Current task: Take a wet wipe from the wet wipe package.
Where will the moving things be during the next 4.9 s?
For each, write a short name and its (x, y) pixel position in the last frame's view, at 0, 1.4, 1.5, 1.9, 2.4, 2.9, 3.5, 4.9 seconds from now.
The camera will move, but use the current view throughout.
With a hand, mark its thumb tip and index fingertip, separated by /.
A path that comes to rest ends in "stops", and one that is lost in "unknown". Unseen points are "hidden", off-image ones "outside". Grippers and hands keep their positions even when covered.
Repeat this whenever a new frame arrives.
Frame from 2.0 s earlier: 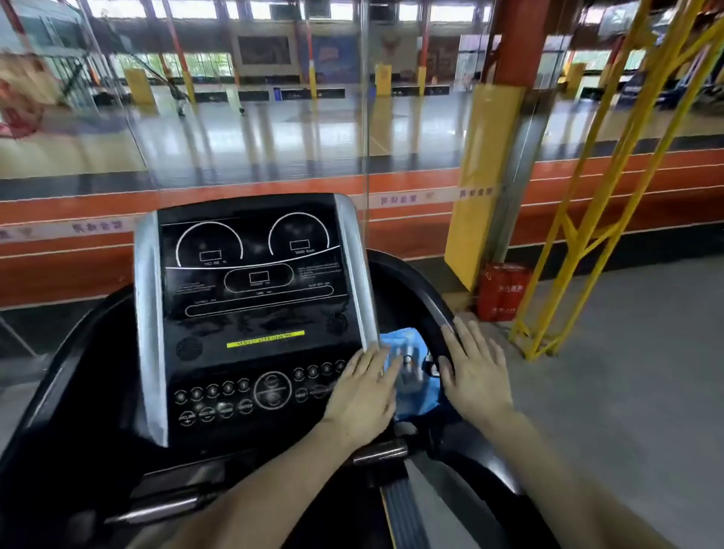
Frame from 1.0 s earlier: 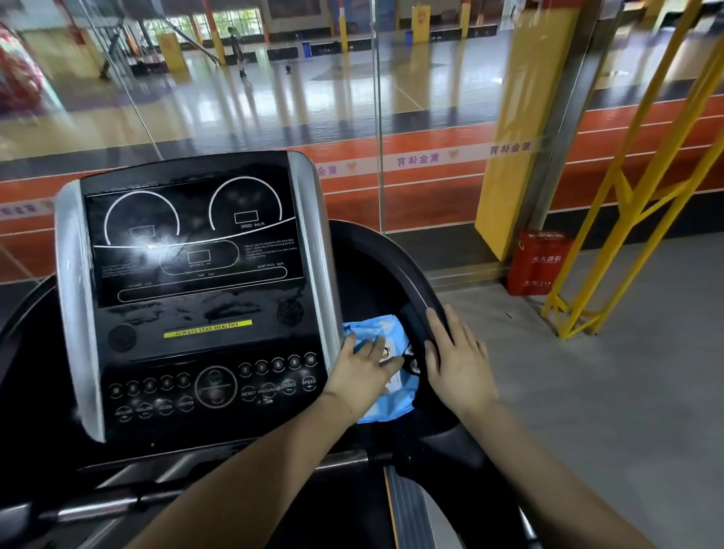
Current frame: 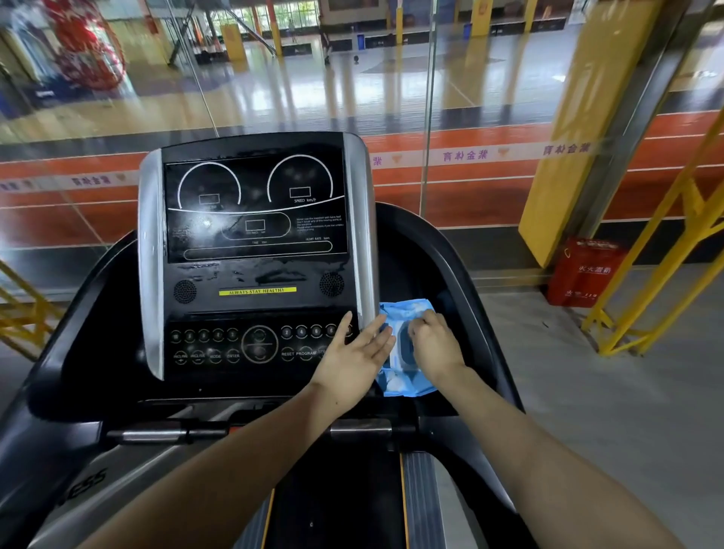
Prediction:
right hand: (425, 341)/(414, 339) (421, 341)/(417, 338) (419, 341)/(416, 334) (411, 340)/(413, 330) (414, 345)/(417, 347) (439, 375)/(428, 356) (410, 362)/(414, 358) (426, 346)/(418, 342)

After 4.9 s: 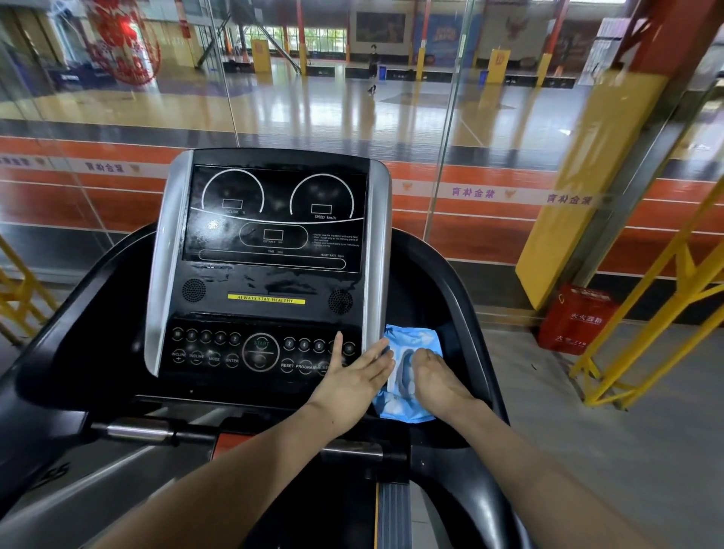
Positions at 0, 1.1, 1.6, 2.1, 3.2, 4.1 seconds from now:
blue wet wipe package: (406, 374) (411, 378) (407, 374) (408, 375) (413, 374) (402, 356)
white wet wipe: hidden (427, 359) (437, 372) (438, 365) (460, 371) (368, 284)
left hand: (353, 382)/(391, 354) (355, 384)/(393, 354) (358, 385)/(391, 354) (354, 385)/(392, 355) (389, 398)/(407, 371) (350, 269)/(354, 251)
right hand: (425, 374)/(417, 370) (438, 339)/(440, 345) (438, 398)/(412, 396) (436, 387)/(410, 355) (472, 347)/(469, 343) (378, 259)/(377, 256)

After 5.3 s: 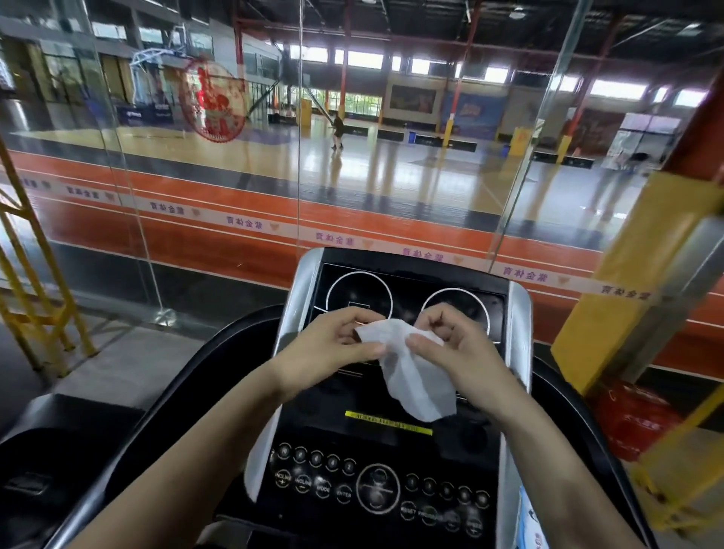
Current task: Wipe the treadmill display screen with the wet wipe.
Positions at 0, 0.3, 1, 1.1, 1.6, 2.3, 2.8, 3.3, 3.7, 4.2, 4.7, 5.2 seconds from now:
white wet wipe: (409, 366) (369, 343) (347, 333) (352, 334) (356, 343) (349, 321) (359, 268) (340, 286) (368, 283) (345, 281) (356, 281) (365, 281)
left hand: (384, 345)/(388, 325) (343, 324)/(345, 329) (327, 310)/(330, 314) (332, 308)/(330, 316) (341, 319)/(334, 327) (348, 339)/(356, 336) (301, 308)/(309, 284) (297, 299)/(306, 274) (301, 301)/(305, 269) stops
right hand: (408, 336)/(418, 337) (386, 309)/(395, 298) (371, 332)/(366, 325) (375, 328)/(373, 334) (368, 330)/(373, 335) (364, 319)/(346, 326) (366, 268)/(359, 271) (318, 315)/(332, 283) (349, 310)/(361, 277) (327, 307)/(339, 275) (331, 307)/(348, 276) (338, 304)/(357, 274)

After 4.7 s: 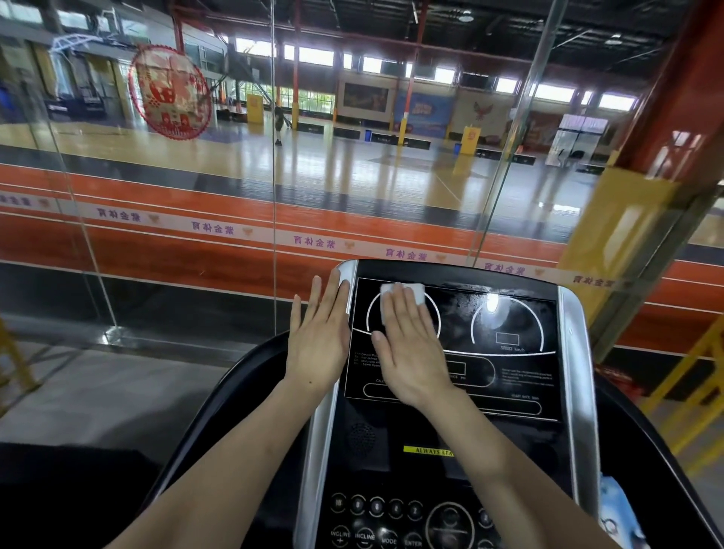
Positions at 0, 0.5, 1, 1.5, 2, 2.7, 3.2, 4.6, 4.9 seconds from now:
white wet wipe: (403, 297) (413, 296) (428, 300) (461, 305) (481, 308) (523, 313) (531, 313) (380, 304) (379, 295)
left hand: (340, 317)/(340, 282) (338, 320)/(339, 283) (344, 317)/(348, 284) (377, 306)/(370, 273) (401, 308)/(403, 280) (398, 310)/(400, 280) (398, 309)/(400, 281) (338, 319)/(342, 282) (340, 318)/(342, 284)
right hand: (378, 329)/(390, 290) (387, 325)/(400, 288) (404, 331)/(417, 294) (435, 331)/(450, 298) (454, 332)/(471, 299) (520, 327)/(540, 299) (517, 330)/(538, 302) (362, 341)/(363, 302) (362, 326)/(364, 289)

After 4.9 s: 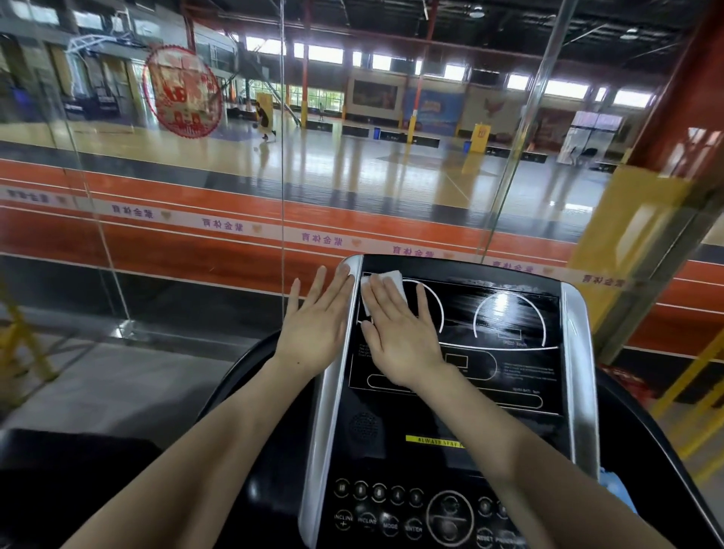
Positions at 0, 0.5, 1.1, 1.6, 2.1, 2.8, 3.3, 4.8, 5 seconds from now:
white wet wipe: (384, 289) (428, 318) (399, 319) (417, 329) (443, 335) (542, 344) (542, 327) (482, 356) (508, 368)
left hand: (345, 311)/(348, 279) (342, 311)/(348, 275) (341, 311)/(347, 277) (358, 311)/(355, 280) (382, 312)/(386, 278) (393, 323)/(396, 289) stops
right hand: (367, 319)/(369, 283) (403, 345)/(416, 307) (375, 359)/(389, 316) (390, 363)/(405, 323) (426, 364)/(436, 327) (510, 364)/(538, 335) (507, 347)/(539, 319) (447, 383)/(474, 348) (477, 395)/(500, 358)

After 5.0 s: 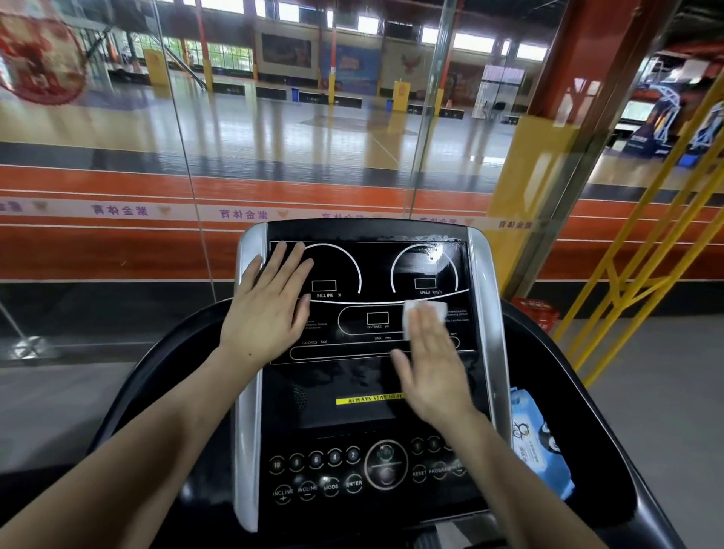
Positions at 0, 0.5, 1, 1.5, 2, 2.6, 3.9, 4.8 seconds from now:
white wet wipe: (424, 317) (431, 313) (389, 314) (377, 306) (302, 263) (290, 289) (397, 344) (375, 339)
left hand: (306, 293)/(304, 258) (305, 292)/(304, 259) (292, 294)/(298, 261) (250, 325)/(250, 278) (248, 332)/(249, 281) (248, 331)/(249, 283) (278, 334)/(280, 291) (323, 335)/(328, 293)
right hand: (398, 348)/(418, 309) (404, 342)/(422, 307) (366, 348)/(380, 309) (355, 343)/(367, 303) (293, 304)/(296, 264) (288, 336)/(279, 295) (378, 381)/(386, 339) (351, 379)/(365, 336)

